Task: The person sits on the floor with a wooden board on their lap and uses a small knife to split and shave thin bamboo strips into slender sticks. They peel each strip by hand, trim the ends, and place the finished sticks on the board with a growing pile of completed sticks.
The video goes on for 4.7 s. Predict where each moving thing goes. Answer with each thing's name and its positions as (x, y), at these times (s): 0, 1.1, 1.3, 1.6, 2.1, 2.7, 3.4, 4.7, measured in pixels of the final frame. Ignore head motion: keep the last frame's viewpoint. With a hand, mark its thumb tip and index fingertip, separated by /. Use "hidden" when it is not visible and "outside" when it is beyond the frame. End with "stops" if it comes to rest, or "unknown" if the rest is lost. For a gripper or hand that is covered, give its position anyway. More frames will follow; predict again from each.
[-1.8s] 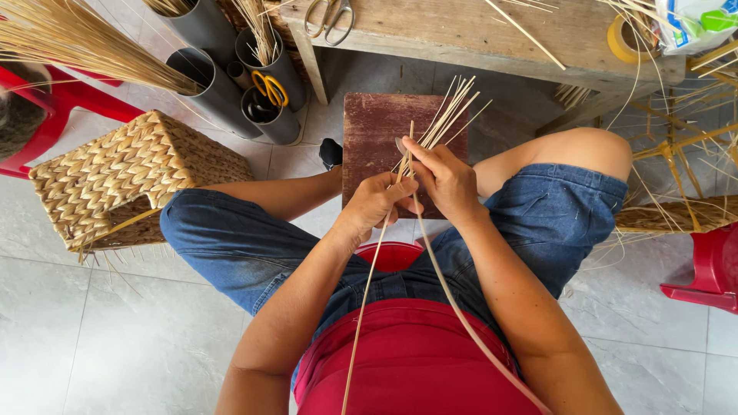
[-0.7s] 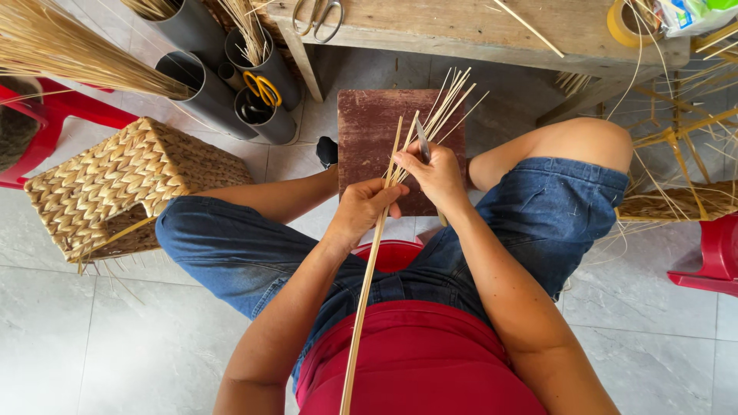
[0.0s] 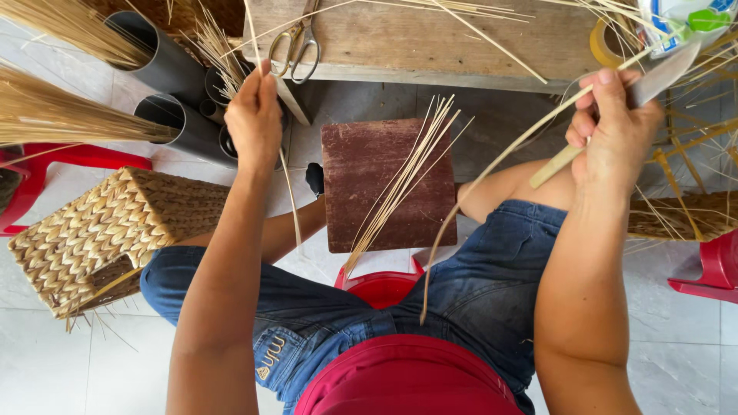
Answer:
small knife with wooden handle: (617, 112) (458, 167) (448, 178) (461, 241) (448, 281) (449, 286) (450, 286) (454, 279)
thin pale bamboo strip: (270, 110) (342, 79) stops
long tan bamboo strip: (507, 152) (403, 221) (395, 225) (402, 254) (392, 287) (386, 303) (379, 314) (386, 307)
left hand: (272, 71)/(270, 55) (426, 169)/(424, 141) (417, 176)/(419, 159) (412, 207)/(408, 195) (420, 224)/(412, 216) (418, 230)/(412, 220) (414, 231)/(411, 224) (418, 231)/(409, 229)
right hand: (604, 70)/(594, 90) (418, 174)/(422, 175) (413, 188)/(409, 171) (485, 235)/(445, 173) (454, 260)/(430, 211) (456, 264)/(431, 213) (454, 261)/(433, 212) (451, 243)/(429, 213)

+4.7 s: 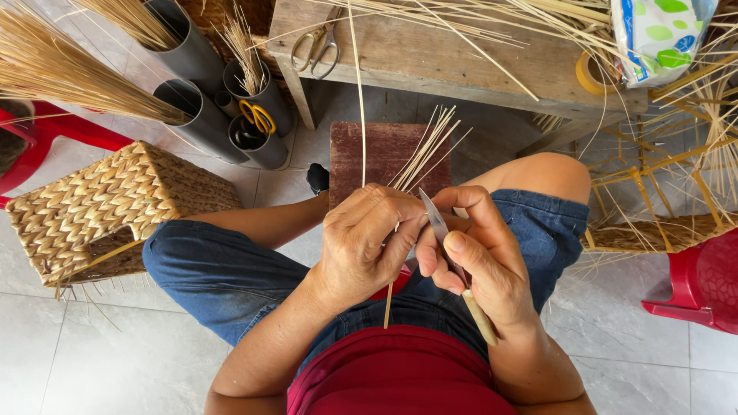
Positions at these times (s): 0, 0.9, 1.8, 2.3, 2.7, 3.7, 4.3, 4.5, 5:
small knife with wooden handle: (455, 265) (455, 263) (426, 240) (433, 255) (418, 254) (410, 296) (408, 299) stops
long tan bamboo strip: (391, 288) (387, 271) (380, 182) (385, 188) (368, 198) (365, 238) stops
left hand: (425, 218)/(418, 214) (424, 215)/(418, 211) (309, 102)/(306, 111) unknown
right hand: (455, 230)/(434, 206) (457, 226)/(436, 202) (387, 224)/(390, 199) (403, 237)/(402, 257) (391, 234)/(388, 253) (407, 266)/(377, 221) (404, 261)/(376, 233) (403, 264)/(375, 235) (403, 269)/(378, 236)

